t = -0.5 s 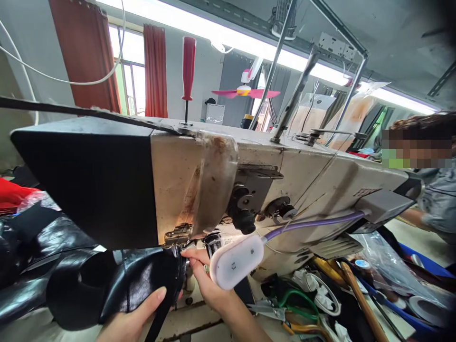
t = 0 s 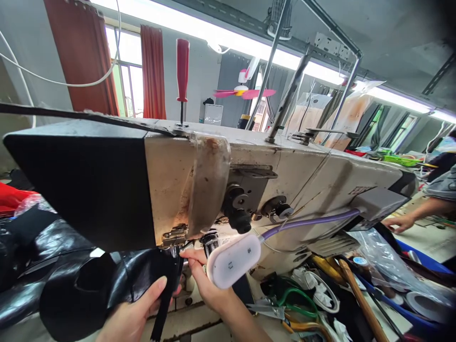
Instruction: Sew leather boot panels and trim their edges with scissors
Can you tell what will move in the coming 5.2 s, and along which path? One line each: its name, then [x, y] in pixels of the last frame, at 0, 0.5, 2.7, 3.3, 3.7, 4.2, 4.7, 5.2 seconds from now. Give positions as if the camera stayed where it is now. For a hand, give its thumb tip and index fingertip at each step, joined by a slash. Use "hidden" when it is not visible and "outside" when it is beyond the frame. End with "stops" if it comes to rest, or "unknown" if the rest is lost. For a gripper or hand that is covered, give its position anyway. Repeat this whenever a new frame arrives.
dark leather boot panel: [128, 282] [126, 283] outside outside outside outside outside outside
green and yellow scissors: [290, 314] [290, 314] [290, 314] [286, 311] [290, 304] [332, 278] outside outside
left hand: [166, 277]/[174, 289] [169, 263]/[171, 277] unknown
right hand: [191, 261]/[178, 262] [191, 261]/[180, 263] outside [316, 332]/[290, 306] [314, 316]/[292, 292] [326, 276]/[326, 271] unknown

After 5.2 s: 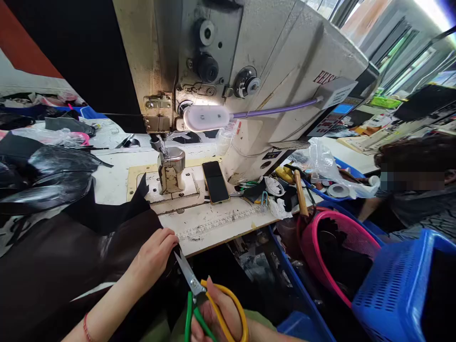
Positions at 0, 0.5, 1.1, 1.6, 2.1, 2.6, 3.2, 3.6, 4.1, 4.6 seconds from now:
dark leather boot panel: [93, 249] [91, 253] [99, 249] [104, 249] [108, 245] [109, 242] [109, 244] [111, 246] [111, 247] [125, 250]
green and yellow scissors: [201, 296] [202, 285] [199, 279] [196, 270] [191, 283] [183, 276] [176, 260] [172, 250] [174, 237] [153, 212]
left hand: [174, 240]/[177, 245] [179, 237]/[173, 239] [178, 257]/[179, 266] [182, 273]/[183, 287] [171, 248]/[168, 257] [171, 253]/[173, 259] [167, 256]/[167, 265] [166, 264]/[166, 274] [156, 268]/[151, 280] [126, 262]/[136, 247]
right hand: [212, 272]/[202, 340] [209, 266]/[209, 320] [207, 262]/[205, 317] [201, 258]/[202, 305] [200, 266]/[191, 326] [196, 267]/[177, 325] unknown

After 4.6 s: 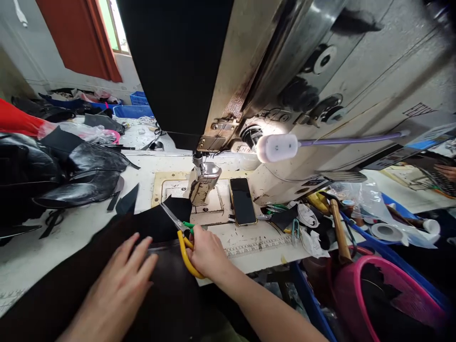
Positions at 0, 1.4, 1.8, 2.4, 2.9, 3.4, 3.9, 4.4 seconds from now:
dark leather boot panel: [146, 266] [158, 280] [157, 285] [149, 290] [150, 284] [143, 281] [138, 280] [140, 278]
green and yellow scissors: [184, 234] [236, 235] [234, 234] [223, 240] [210, 249] [205, 251] [201, 252] [199, 251]
left hand: [146, 281]/[157, 264] [198, 244]/[197, 249] [198, 244]/[197, 248] [198, 243]/[196, 247] [195, 239]/[193, 243] [190, 232]/[188, 236] [185, 225]/[184, 230] [177, 236]/[176, 226]
right hand: [189, 252]/[192, 242] [252, 230]/[244, 225] [246, 229]/[242, 227] [233, 236]/[231, 234] [219, 246]/[217, 242] [216, 249]/[213, 244] [215, 250]/[210, 245] [212, 241]/[207, 241]

